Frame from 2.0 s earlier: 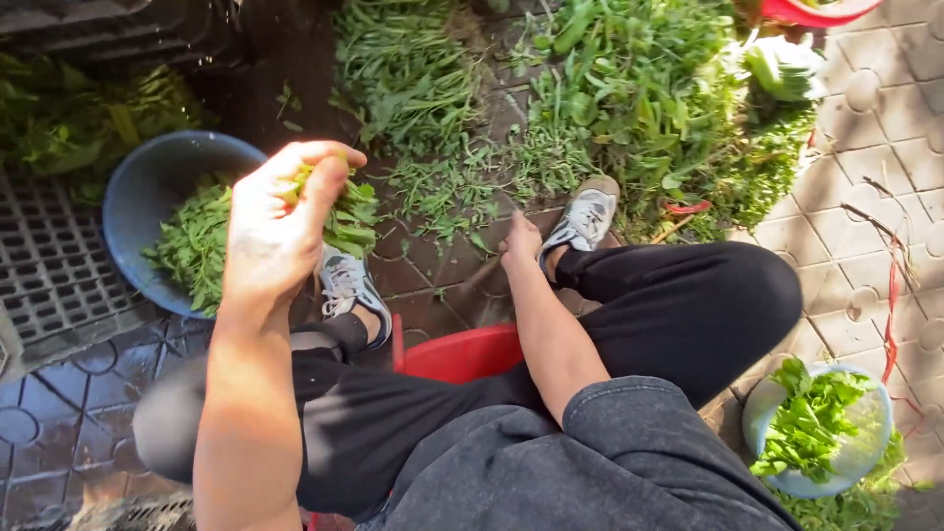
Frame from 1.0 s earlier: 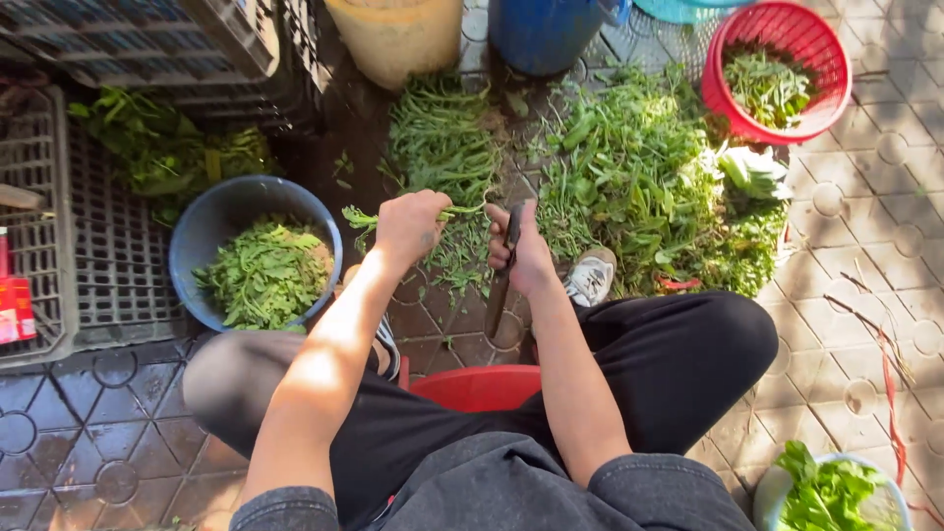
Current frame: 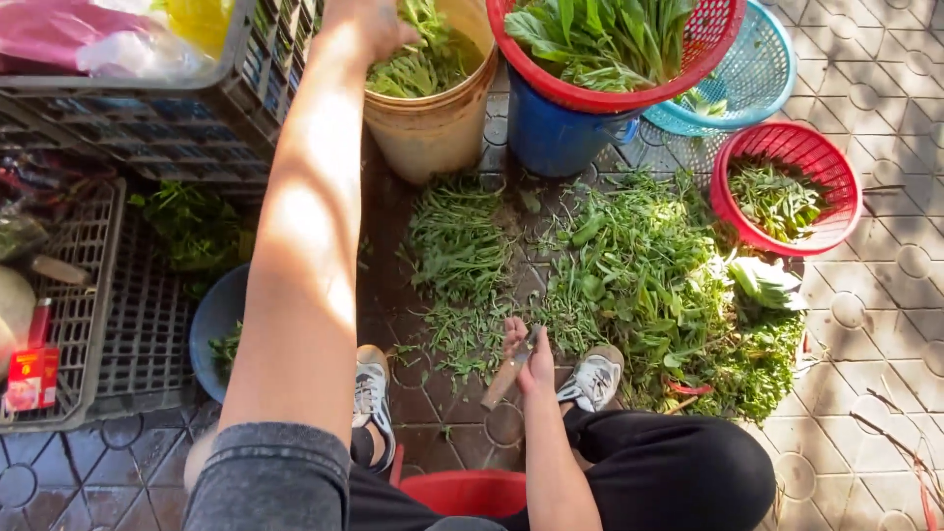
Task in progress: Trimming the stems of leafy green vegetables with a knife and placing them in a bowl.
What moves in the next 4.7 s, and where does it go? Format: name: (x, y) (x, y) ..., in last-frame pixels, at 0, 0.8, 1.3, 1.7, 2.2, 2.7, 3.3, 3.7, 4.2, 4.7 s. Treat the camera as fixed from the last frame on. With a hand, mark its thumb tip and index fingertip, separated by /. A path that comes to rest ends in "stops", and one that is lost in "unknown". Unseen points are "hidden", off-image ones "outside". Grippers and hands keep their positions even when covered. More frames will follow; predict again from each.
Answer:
dark-handled knife: (510, 367) (464, 353) (478, 334) (481, 371) (486, 344) (471, 343) (480, 360) (469, 357) (485, 339) (499, 324)
small handful of green stems: hidden hidden (442, 323) (444, 308) (372, 296) (357, 285) (441, 304) (408, 299) (305, 288) (366, 290)
left hand: (428, 37)/outside (355, 355)/(347, 321) (428, 334)/(420, 317) (454, 311)/(451, 318) (381, 296)/(392, 288) (382, 280)/(384, 271) (453, 310)/(454, 314) (426, 300)/(428, 299) (313, 278)/(332, 270) (367, 276)/(384, 271)
right hand: (542, 322)/(514, 314) (465, 335)/(461, 327) (448, 328)/(451, 318) (485, 321)/(474, 308) (475, 322)/(481, 322) (454, 319)/(461, 323) (494, 306)/(459, 309) (497, 288)/(490, 292) (451, 327)/(450, 320) (491, 281)/(494, 282)

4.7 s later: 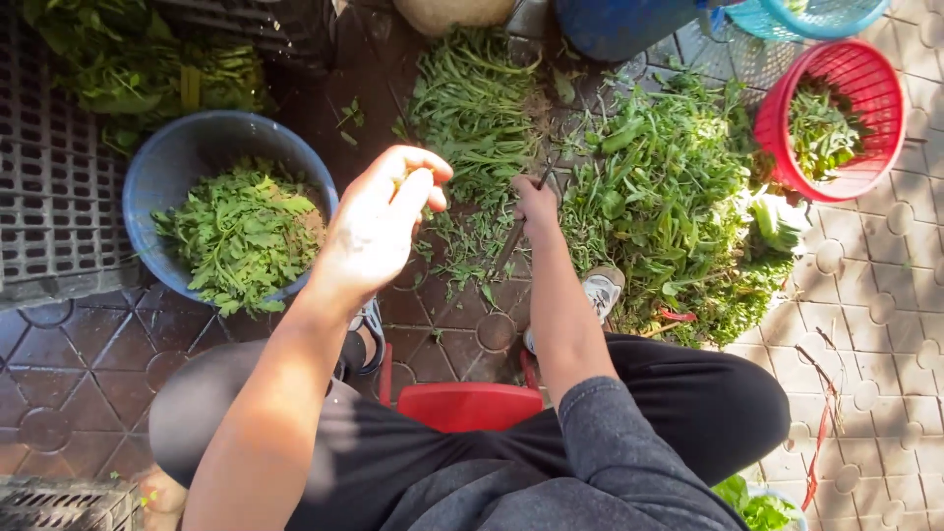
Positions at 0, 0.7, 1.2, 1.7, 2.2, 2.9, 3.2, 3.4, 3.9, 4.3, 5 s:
dark-handled knife: (515, 233) (539, 294) (518, 262) (506, 276) (490, 248) (546, 282) (517, 290) (548, 280) (513, 282) (501, 276) (494, 225)
small handful of green stems: (420, 196) (506, 208) (489, 220) hidden hidden hidden hidden hidden hidden hidden hidden
thin green stalks: hidden hidden hidden hidden (503, 184) (501, 213) (500, 231) (504, 211) (494, 223) outside hidden
left hand: (424, 177)/(447, 173) (502, 215)/(491, 214) (498, 231)/(495, 219) unknown
right hand: (514, 182)/(517, 183) (577, 239)/(542, 215) (576, 222)/(558, 210) (552, 233)/(537, 231) (521, 179)/(525, 181) (601, 227)/(537, 217) (546, 224)/(531, 216) (593, 237)/(562, 229) (537, 239)/(523, 218) (544, 232)/(519, 224) (519, 176)/(518, 183)

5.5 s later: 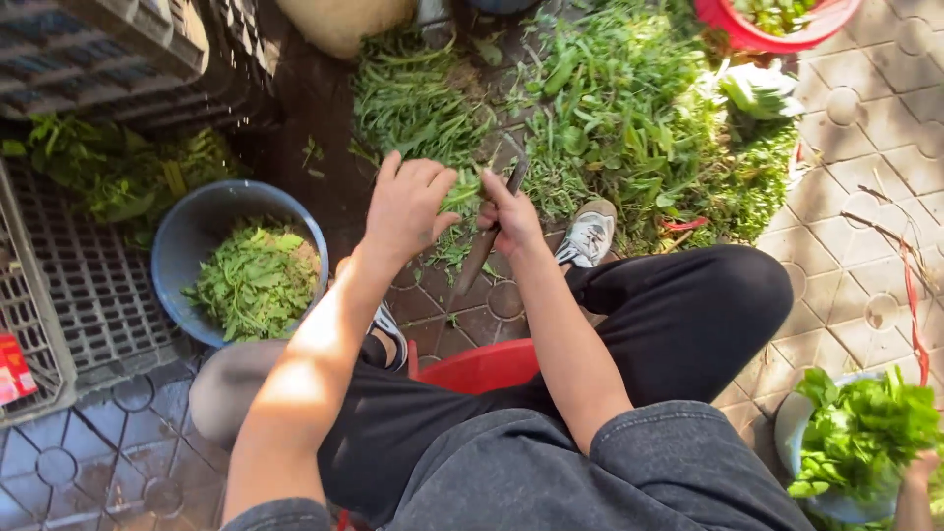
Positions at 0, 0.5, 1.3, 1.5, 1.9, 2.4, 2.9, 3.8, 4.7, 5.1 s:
dark-handled knife: (488, 233) (494, 244) (499, 231) (495, 250) (498, 247) (481, 258) (489, 186) hidden (496, 245) (470, 245)
small bunch of leafy greens: (462, 192) (439, 214) (442, 195) (442, 216) (363, 128) hidden hidden hidden hidden hidden
left hand: (451, 216)/(451, 176) (444, 198)/(450, 200) (446, 216)/(435, 186) (448, 237)/(441, 205) (377, 122)/(364, 91) (353, 151)/(348, 136) (372, 247)/(359, 218) (391, 252)/(392, 213) (434, 176)/(427, 184) (428, 200)/(424, 212)
right hand: (483, 171)/(491, 186) (506, 184)/(467, 188) (514, 175)/(495, 162) (489, 196)/(469, 184) (520, 190)/(490, 204) (490, 206)/(486, 210) (466, 184)/(469, 170) (501, 124)/(507, 129) (501, 185)/(469, 182) (466, 176)/(459, 169)

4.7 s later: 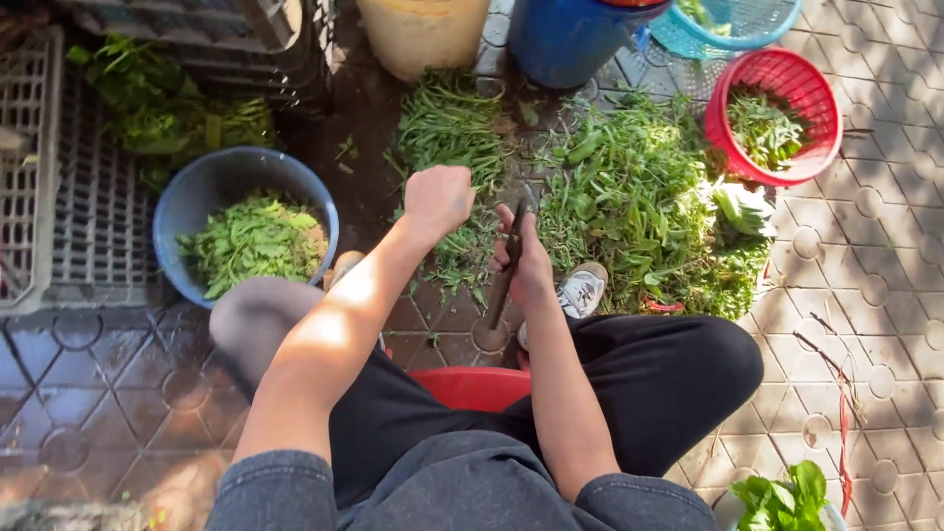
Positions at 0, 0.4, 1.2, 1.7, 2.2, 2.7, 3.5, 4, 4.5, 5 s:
dark-handled knife: (507, 265) (483, 261) (486, 264) (525, 261) (517, 256) (509, 251) (523, 272) (516, 277) (506, 252) (482, 283)
handful of thin green sprigs: (469, 199) (466, 211) (411, 120) (479, 222) (426, 182) (478, 229) (470, 197) (449, 219) (455, 233) hidden
left hand: (467, 190)/(459, 195) (458, 208)/(451, 218) (407, 137)/(422, 120) (479, 222)/(477, 218) (414, 186)/(411, 197) (480, 223)/(466, 234) (477, 206)/(459, 204) (456, 230)/(451, 228) (462, 246)/(455, 245) unknown
right hand: (528, 211)/(497, 203) (498, 196)/(491, 190) (460, 241)/(462, 242) (506, 229)/(505, 226) (467, 240)/(456, 260) (552, 195)/(534, 200) (487, 257)/(490, 255) (538, 213)/(499, 215) (545, 208)/(522, 202) (497, 232)/(484, 230)

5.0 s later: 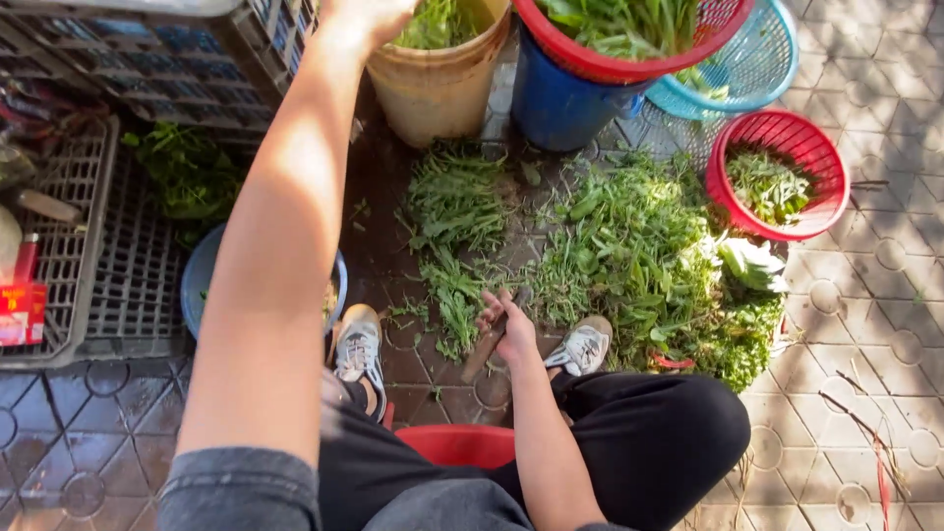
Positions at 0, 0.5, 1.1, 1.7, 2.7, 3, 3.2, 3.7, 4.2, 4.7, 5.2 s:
dark-handled knife: (487, 344) (489, 365) (492, 387) (512, 320) (492, 357) (486, 343) (483, 334) (510, 314) (496, 327) (486, 336) (488, 358)
large leafy green plant: (451, 292) (451, 292) (451, 292) (451, 292) (451, 292) (451, 292) (450, 282) (453, 294) (459, 296) (464, 308) (471, 316)
right hand: (502, 293)/(491, 290) (515, 331)/(516, 325) (494, 363)/(497, 363) (528, 266)/(505, 259) (492, 316)/(495, 315) (454, 342)/(478, 338) (470, 316)/(473, 314) (481, 303)/(485, 297) (462, 304)/(468, 296) (482, 276)/(473, 267) (520, 301)/(492, 320)

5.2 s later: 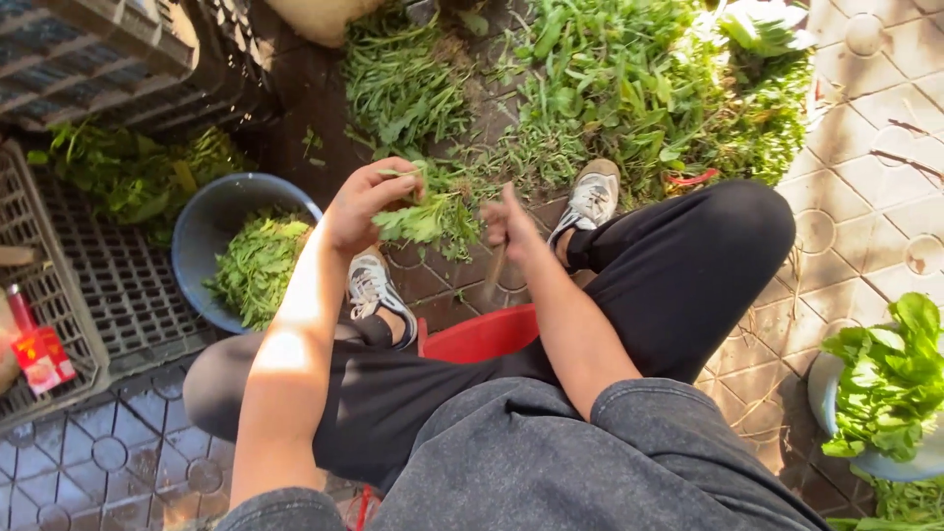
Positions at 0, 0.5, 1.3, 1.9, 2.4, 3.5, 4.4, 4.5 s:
dark-handled knife: (497, 251) (468, 219) (477, 225) (476, 217) (490, 239) (461, 219) (472, 219) (471, 222)
large leafy green plant: (428, 211) (412, 178) (393, 186) (414, 208) (371, 193) (392, 206) (388, 207) (385, 209)
left hand: (417, 181)/(422, 183) (396, 164)/(398, 167) (394, 158)/(395, 162) (427, 184)/(434, 181) (361, 140)/(371, 144) (431, 184)/(418, 171) (423, 186)/(404, 169) (418, 182)/(400, 165)
right hand: (509, 181)/(488, 211) (447, 185)/(441, 175) (459, 165)/(448, 177) (458, 176)/(443, 158) (482, 180)/(452, 181) (441, 175)/(428, 143) (447, 167)/(434, 139) (448, 169)/(434, 141)

